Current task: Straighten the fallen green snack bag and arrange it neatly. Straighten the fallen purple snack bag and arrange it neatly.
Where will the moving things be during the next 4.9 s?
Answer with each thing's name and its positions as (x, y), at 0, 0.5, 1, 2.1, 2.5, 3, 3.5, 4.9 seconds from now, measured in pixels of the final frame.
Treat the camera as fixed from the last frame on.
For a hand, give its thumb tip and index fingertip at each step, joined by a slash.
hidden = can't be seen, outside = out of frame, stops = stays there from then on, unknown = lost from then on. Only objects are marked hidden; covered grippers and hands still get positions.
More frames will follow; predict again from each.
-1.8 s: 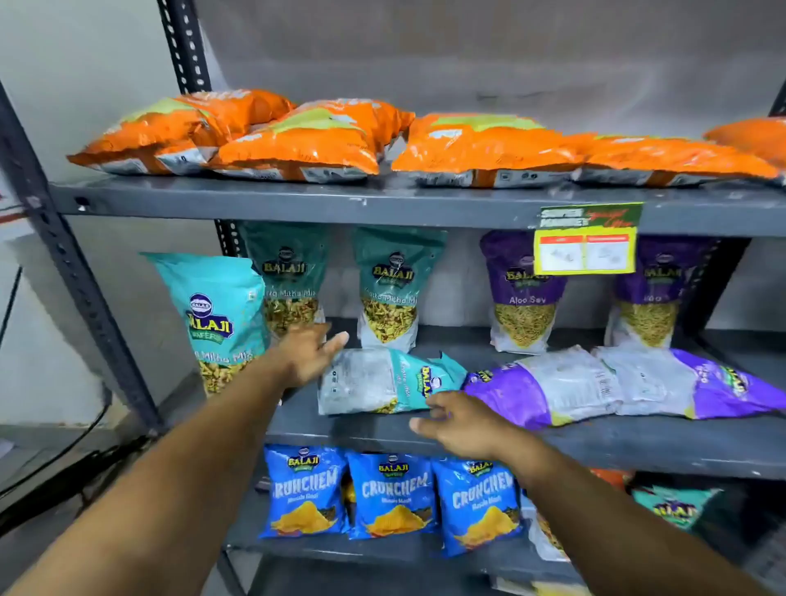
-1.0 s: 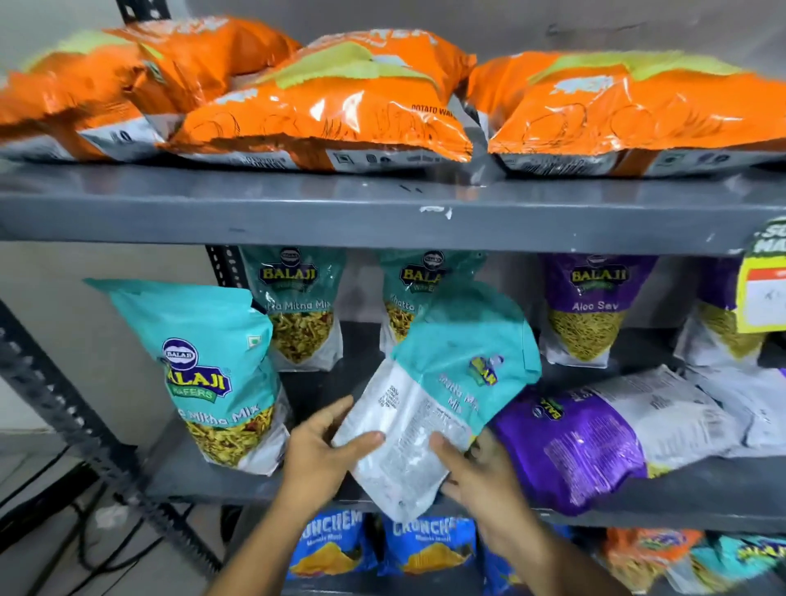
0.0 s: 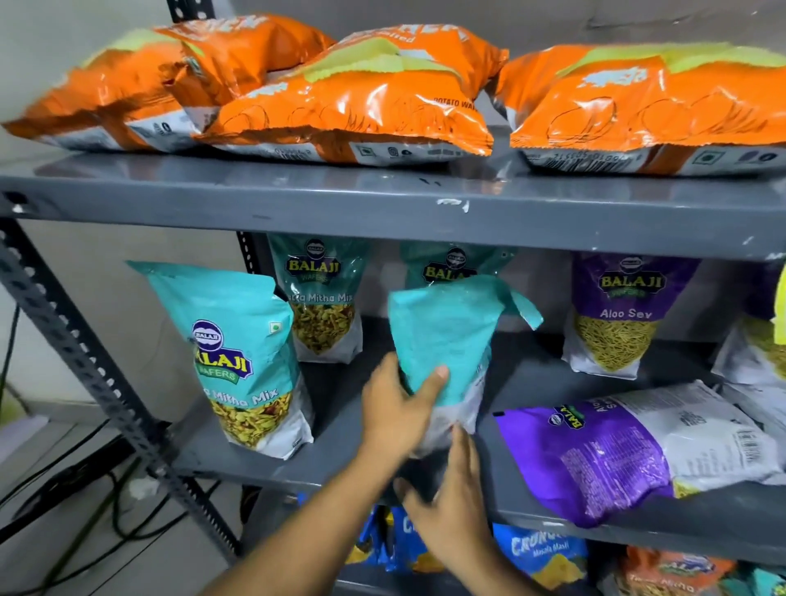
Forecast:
teal-green Balaji Mitha Mix snack bag: (445, 359) (437, 359) (432, 361) (403, 375) stops
purple Balaji Aloo Sev snack bag: (639, 449) (639, 449) (639, 449) (661, 387) (644, 378) (668, 387) (634, 387) (719, 363)
purple Balaji Aloo Sev snack bag: (761, 412) (761, 412) (761, 412) (761, 412) (761, 412) (761, 412) (761, 412) (749, 356)
left hand: (445, 370)/(422, 361) (401, 440)/(372, 371) (401, 443)/(373, 388) (618, 336)/(623, 326) (605, 305)/(606, 297) (731, 418)/(716, 408) (575, 429)/(562, 407) (775, 447)/(766, 409)
right hand: (398, 487)/(450, 425) (448, 444)/(451, 402) (442, 449)/(457, 399) (691, 330)/(677, 324) (690, 345)/(688, 345) (606, 431)/(614, 390) (636, 428)/(640, 384) outside

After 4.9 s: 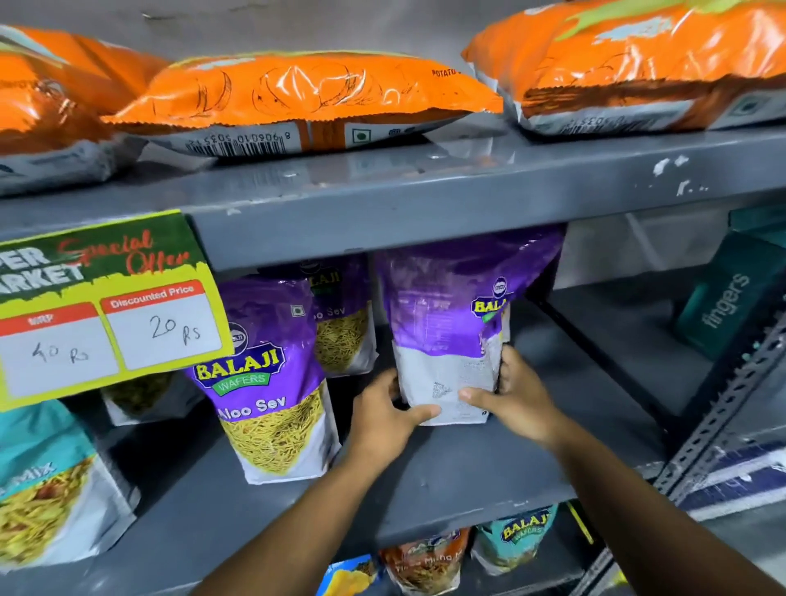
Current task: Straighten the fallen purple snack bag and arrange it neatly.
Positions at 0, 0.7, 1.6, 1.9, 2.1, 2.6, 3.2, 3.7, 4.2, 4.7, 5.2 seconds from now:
purple Balaji Aloo Sev snack bag: (264, 379) (264, 379) (264, 379) (264, 379) (264, 379) (264, 379) (264, 379) (264, 379) (336, 369) (362, 364) (363, 372)
purple Balaji Aloo Sev snack bag: (454, 322) (434, 330) (461, 334) (528, 327) (526, 329) (532, 330) (537, 328) stops
left hand: (437, 415)/(422, 381) (457, 392)/(443, 369) (459, 411)/(429, 383) (537, 403)/(490, 382) (533, 402)/(493, 381) (539, 407)/(494, 374) (476, 252)/(475, 246) (176, 448)/(184, 432) (299, 415)/(321, 424) (287, 283)/(276, 268) (195, 442)/(189, 428)
right hand: (458, 396)/(470, 354) (417, 425)/(439, 386) (478, 419)/(492, 367) (553, 409)/(552, 356) (555, 409)/(556, 360) (556, 410)/(563, 358) (534, 407)/(560, 358) (399, 484)/(407, 423) (343, 469)/(397, 378) (366, 457)/(412, 379) (376, 456)/(439, 380)

